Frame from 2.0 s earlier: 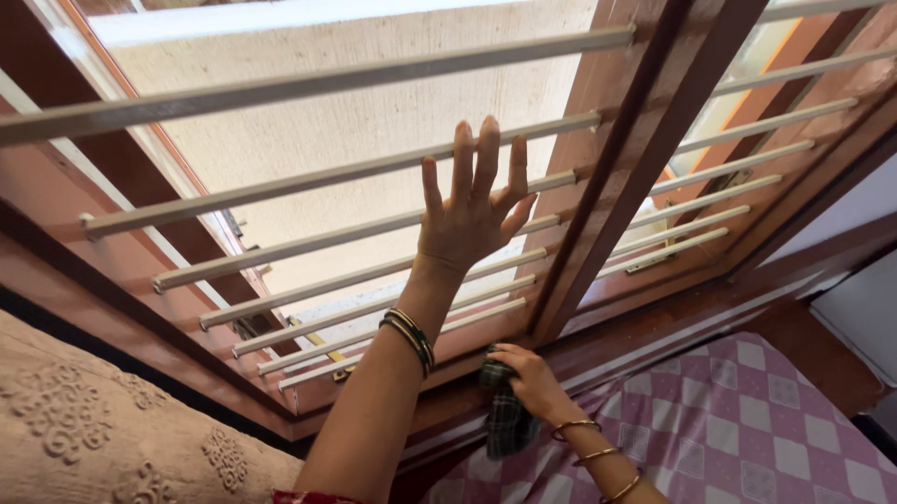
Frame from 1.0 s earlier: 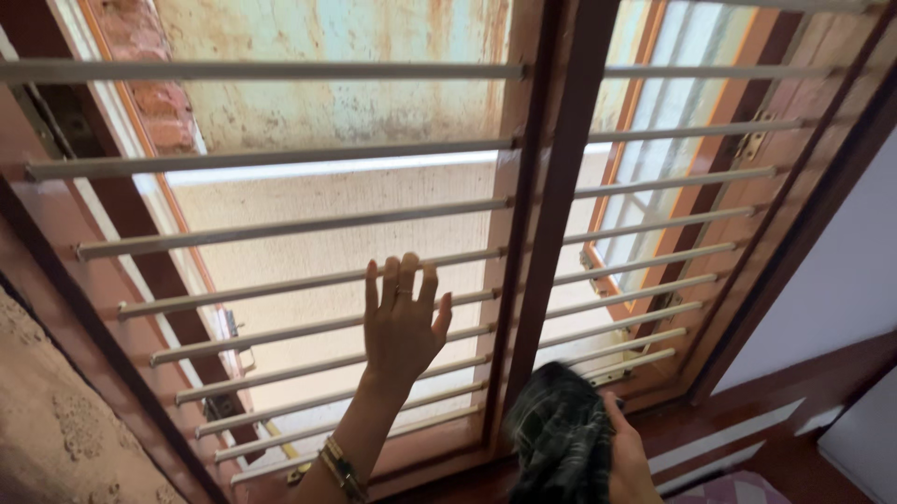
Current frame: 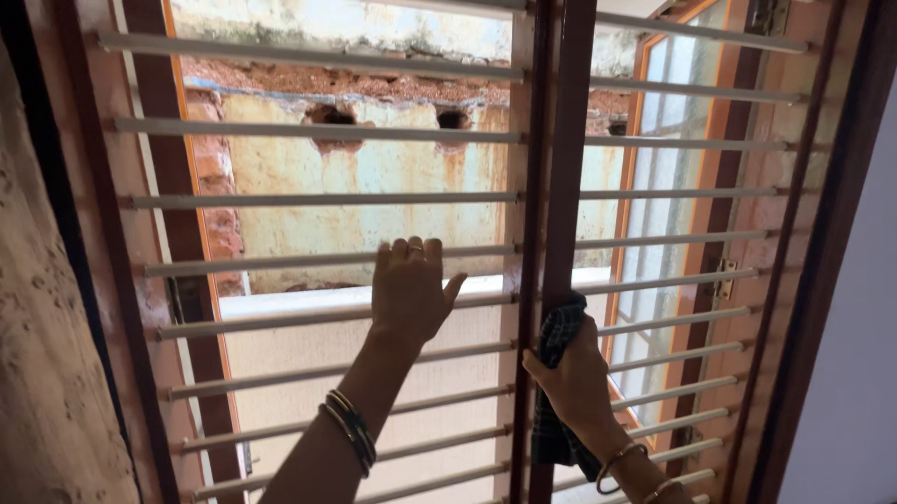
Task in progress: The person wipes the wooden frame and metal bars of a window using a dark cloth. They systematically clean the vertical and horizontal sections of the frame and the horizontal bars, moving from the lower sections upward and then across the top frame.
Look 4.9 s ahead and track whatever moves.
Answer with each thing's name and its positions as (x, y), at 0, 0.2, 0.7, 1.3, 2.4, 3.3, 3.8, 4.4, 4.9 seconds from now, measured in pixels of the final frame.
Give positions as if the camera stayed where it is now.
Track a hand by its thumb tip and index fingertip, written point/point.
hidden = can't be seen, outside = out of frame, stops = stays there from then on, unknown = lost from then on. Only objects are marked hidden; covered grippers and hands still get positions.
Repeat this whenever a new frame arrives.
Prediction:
dark plaid cloth: (558, 357) (547, 365) (525, 410) (666, 151) (581, 1) (669, 25) (594, 14) outside (599, 45)
left hand: (460, 271)/(426, 244) (461, 272)/(420, 267) (446, 320)/(402, 317) (538, 1)/outside outside (548, 3)/outside (552, 2)/outside (548, 5)/outside (530, 7)/outside
right hand: (524, 353)/(559, 327) (518, 362)/(553, 340) (491, 412)/(528, 371) (695, 70)/(696, 73) (564, 34)/outside outside outside outside outside

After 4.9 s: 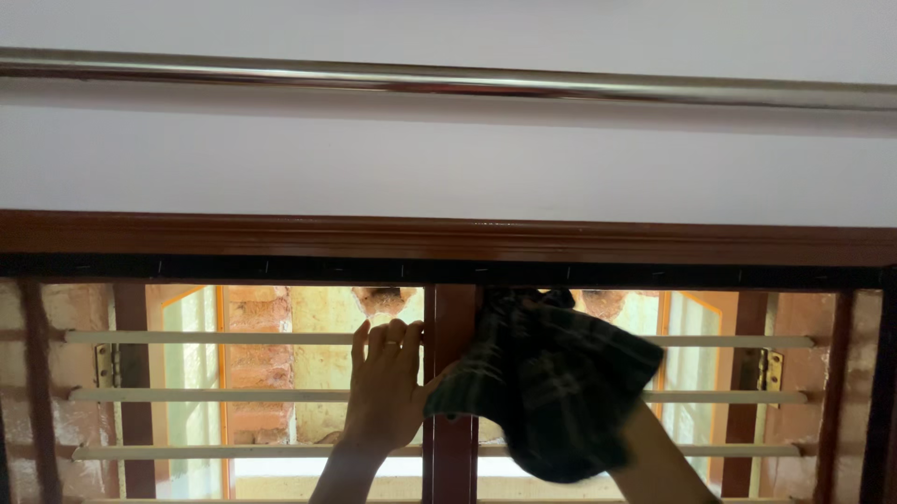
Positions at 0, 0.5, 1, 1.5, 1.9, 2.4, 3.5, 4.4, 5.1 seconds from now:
dark plaid cloth: (547, 381) (633, 362) (646, 354) (694, 350) (740, 359) (747, 368) (512, 424) (506, 438) (498, 424)
left hand: (457, 364)/(413, 318) (462, 368)/(414, 331) (459, 365)/(416, 317) (523, 382)/(515, 346) (474, 397)/(481, 341) (480, 400)/(492, 345) (482, 391)/(467, 357) (468, 398)/(462, 365) (478, 395)/(471, 365)
right hand: (524, 311)/(514, 318) (672, 313)/(667, 307) (688, 312)/(686, 301) (747, 314)/(743, 298) (767, 312)/(767, 304) (765, 319)/(763, 306) (497, 371)/(489, 334) (495, 372)/(491, 309) (504, 370)/(495, 305)

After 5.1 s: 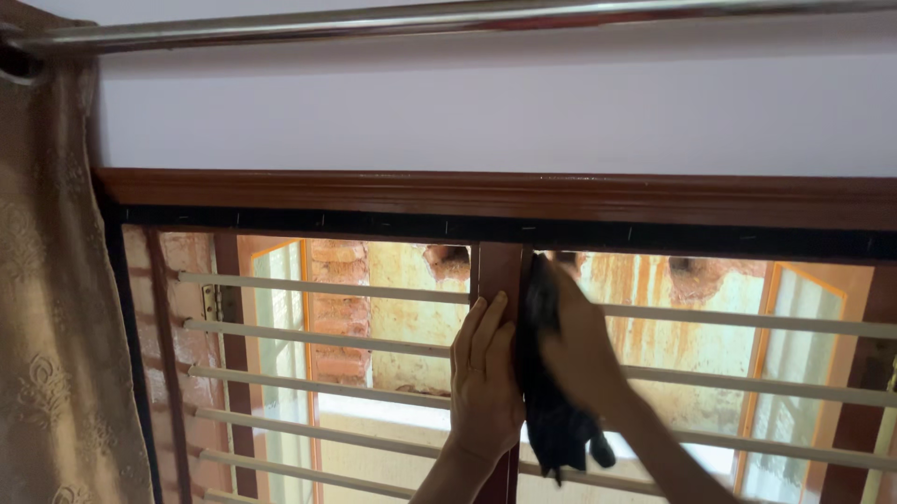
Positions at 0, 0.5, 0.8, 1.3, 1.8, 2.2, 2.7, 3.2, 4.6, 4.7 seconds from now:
dark plaid cloth: (541, 385) (576, 414) (523, 411) (524, 405) (520, 410) (551, 447) (521, 444) (516, 454) outside outside
left hand: (517, 354)/(511, 323) (505, 346)/(507, 324) (509, 353)/(506, 332) (504, 355)/(507, 332) (504, 355)/(506, 336) (502, 352)/(506, 338) (501, 380)/(496, 350) (495, 381)/(494, 353) (494, 398)/(495, 364) (493, 409)/(499, 376)
right hand: (552, 332)/(546, 264) (578, 384)/(567, 325) (530, 377)/(535, 322) (532, 382)/(536, 330) (530, 400)/(534, 336) (536, 358)/(530, 322) (532, 465)/(532, 384) (530, 471)/(520, 384) (574, 493)/(578, 451) (600, 479)/(617, 448)

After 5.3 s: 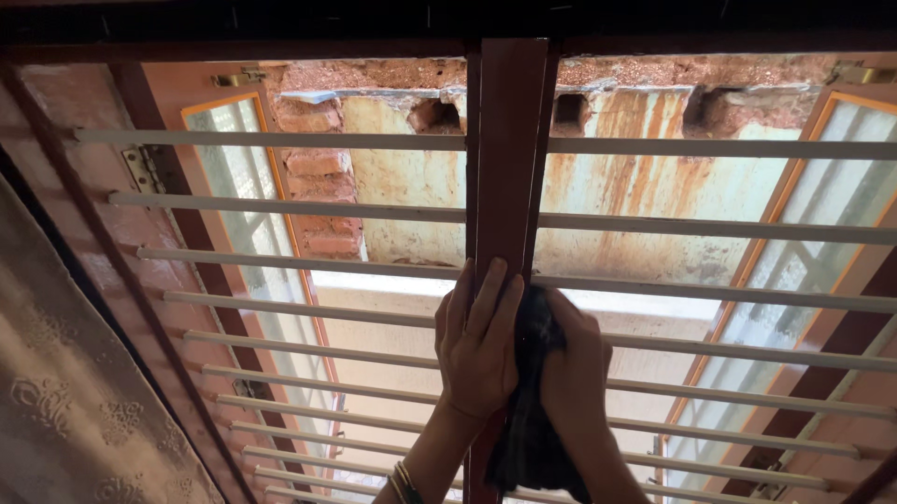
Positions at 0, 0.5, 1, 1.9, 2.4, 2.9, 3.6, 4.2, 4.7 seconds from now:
dark plaid cloth: (527, 395) (518, 402) (518, 399) (523, 408) (506, 443) (507, 452) (526, 447) (532, 500) (502, 471)
left hand: (508, 321)/(514, 278) (510, 321)/(513, 280) (511, 321)/(516, 280) (507, 318)/(524, 279) (497, 343)/(432, 296) (503, 346)/(464, 303) stops
right hand: (561, 345)/(540, 295) (544, 371)/(542, 306) (548, 368)/(543, 311) (551, 339)/(546, 300) (541, 397)/(532, 350) (530, 414)/(534, 370) (535, 358)/(512, 334) (553, 465)/(548, 412) (510, 456)/(522, 417)

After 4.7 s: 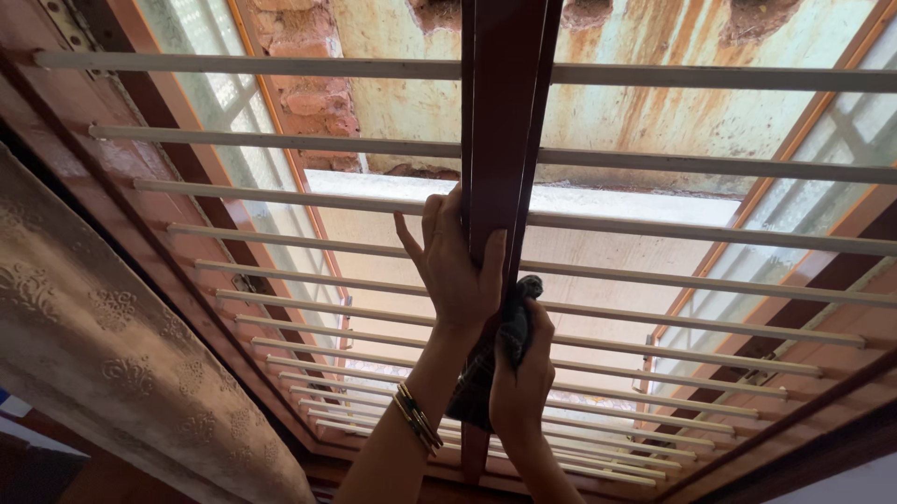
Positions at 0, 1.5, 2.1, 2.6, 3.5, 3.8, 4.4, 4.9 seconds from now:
dark plaid cloth: (498, 353) (510, 357) (504, 349) (492, 392) (508, 379) (492, 387) (492, 382) (490, 389)
left hand: (501, 230)/(462, 186) (501, 234)/(460, 187) (497, 235)/(456, 187) (497, 231)/(457, 182) (501, 232)/(457, 181) (499, 269)/(443, 220) (496, 276)/(464, 236) (493, 275)/(462, 236)
right hand: (506, 339)/(520, 305) (529, 310)/(519, 280) (521, 327)/(523, 280) (514, 342)/(517, 318) (528, 328)/(520, 285) (525, 351)/(525, 309) (518, 342)/(521, 306) (511, 377)/(510, 329)

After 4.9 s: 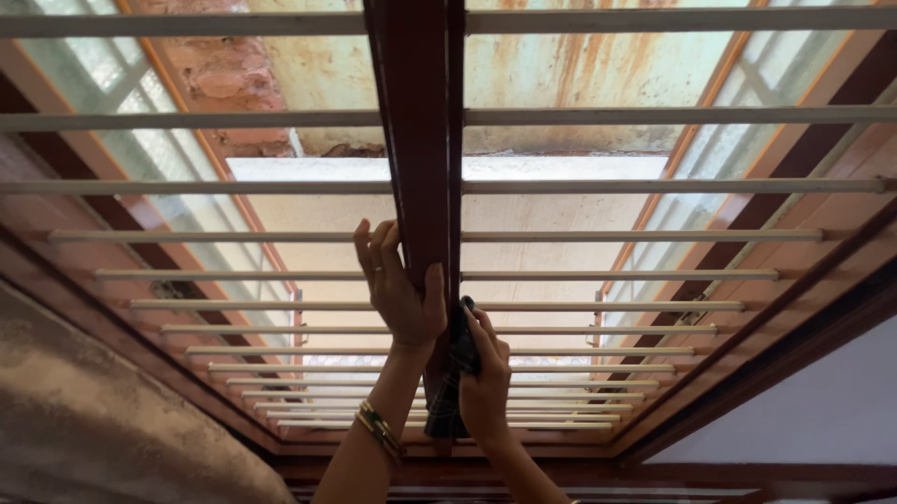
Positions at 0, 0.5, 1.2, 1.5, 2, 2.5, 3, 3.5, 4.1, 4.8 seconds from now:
dark plaid cloth: (453, 371) (450, 383) (460, 393) (474, 371) (474, 376) (485, 438) (469, 394) (460, 411) (461, 409) (471, 399)
right hand: (472, 356)/(467, 309) (464, 349)/(476, 320) (469, 353)/(469, 321) (478, 322)/(463, 307) (480, 326)/(465, 312) (491, 394)/(484, 367) (478, 350)/(462, 337) (473, 370)/(467, 339) (468, 368)/(468, 334) (470, 352)/(459, 336)

